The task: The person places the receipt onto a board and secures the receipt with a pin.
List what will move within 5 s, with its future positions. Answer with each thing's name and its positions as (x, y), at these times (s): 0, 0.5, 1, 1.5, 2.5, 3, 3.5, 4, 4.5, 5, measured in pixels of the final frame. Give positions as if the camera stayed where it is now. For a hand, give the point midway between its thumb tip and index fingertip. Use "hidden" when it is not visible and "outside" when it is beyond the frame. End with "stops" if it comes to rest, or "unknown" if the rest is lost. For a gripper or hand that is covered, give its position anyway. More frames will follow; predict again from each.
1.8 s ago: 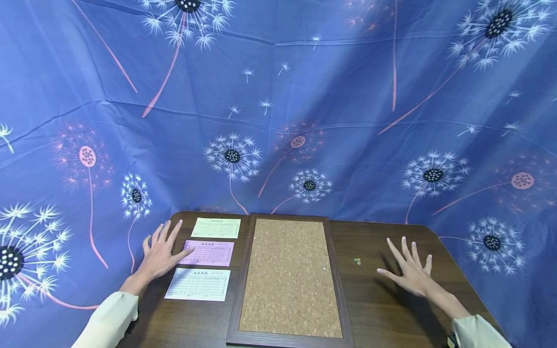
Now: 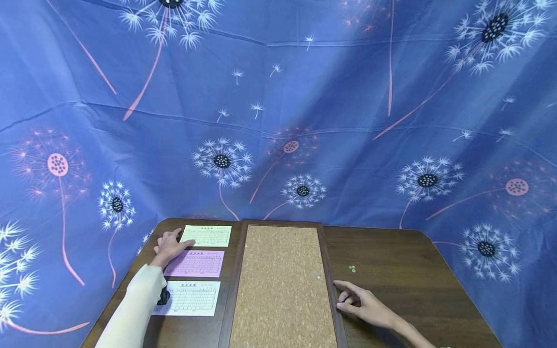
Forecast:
pale green paper receipt: (206, 236) (206, 236) (206, 236) (207, 236) (206, 238) (205, 237) (205, 228) (209, 232) (223, 234) (234, 235)
left hand: (189, 236) (192, 235) (191, 235) (190, 230) (186, 235) (186, 236) (185, 230) (188, 233) (200, 234) (210, 233)

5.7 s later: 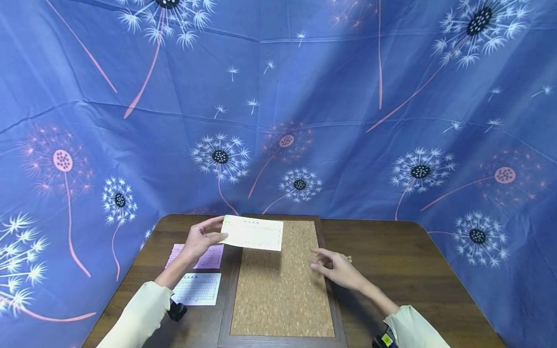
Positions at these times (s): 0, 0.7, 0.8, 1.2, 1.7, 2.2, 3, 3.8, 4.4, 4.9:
pale green paper receipt: (252, 233) (266, 237) (267, 238) (269, 238) (275, 240) (279, 240) (280, 235) stops
left hand: (228, 228) (243, 233) (244, 233) (247, 233) (253, 235) (256, 237) (262, 231) stops
right hand: (316, 261) (305, 242) (305, 243) (303, 244) (306, 245) (309, 246) (309, 235) stops

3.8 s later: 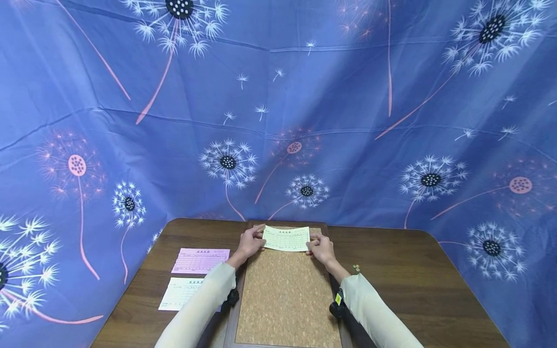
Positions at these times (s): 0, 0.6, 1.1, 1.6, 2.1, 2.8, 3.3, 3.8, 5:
right hand: (314, 241) (314, 241) (314, 242) (314, 244) (314, 245) (324, 250) (341, 261) (356, 268) (371, 271)

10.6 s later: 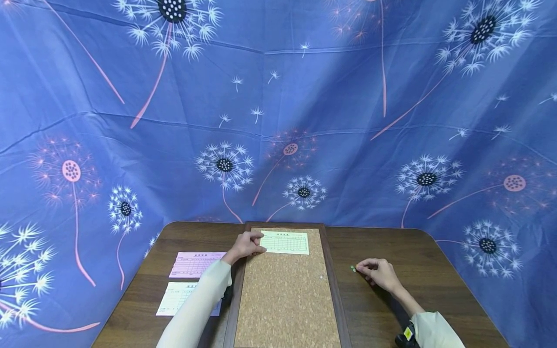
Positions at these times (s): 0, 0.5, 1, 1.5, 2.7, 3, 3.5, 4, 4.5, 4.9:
small gold thumbtack: (357, 268) (349, 260) (338, 252) (323, 245) (295, 241) stops
right hand: (364, 270) (356, 263) (345, 255) (331, 247) (302, 243) stops

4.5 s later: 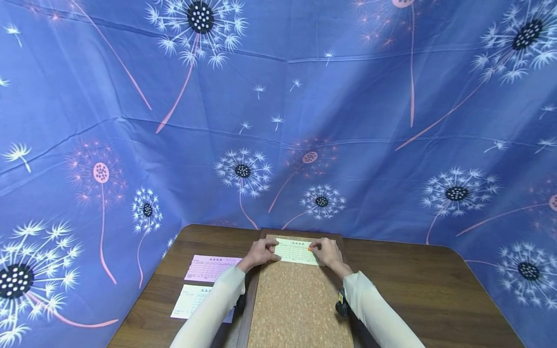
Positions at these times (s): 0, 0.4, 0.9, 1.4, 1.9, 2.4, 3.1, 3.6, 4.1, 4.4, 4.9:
small gold thumbtack: (310, 249) (310, 249) (308, 250) (307, 249) (307, 247) (306, 245) (300, 242) stops
right hand: (316, 251) (316, 252) (313, 254) (313, 252) (312, 248) (312, 244) (306, 243) stops

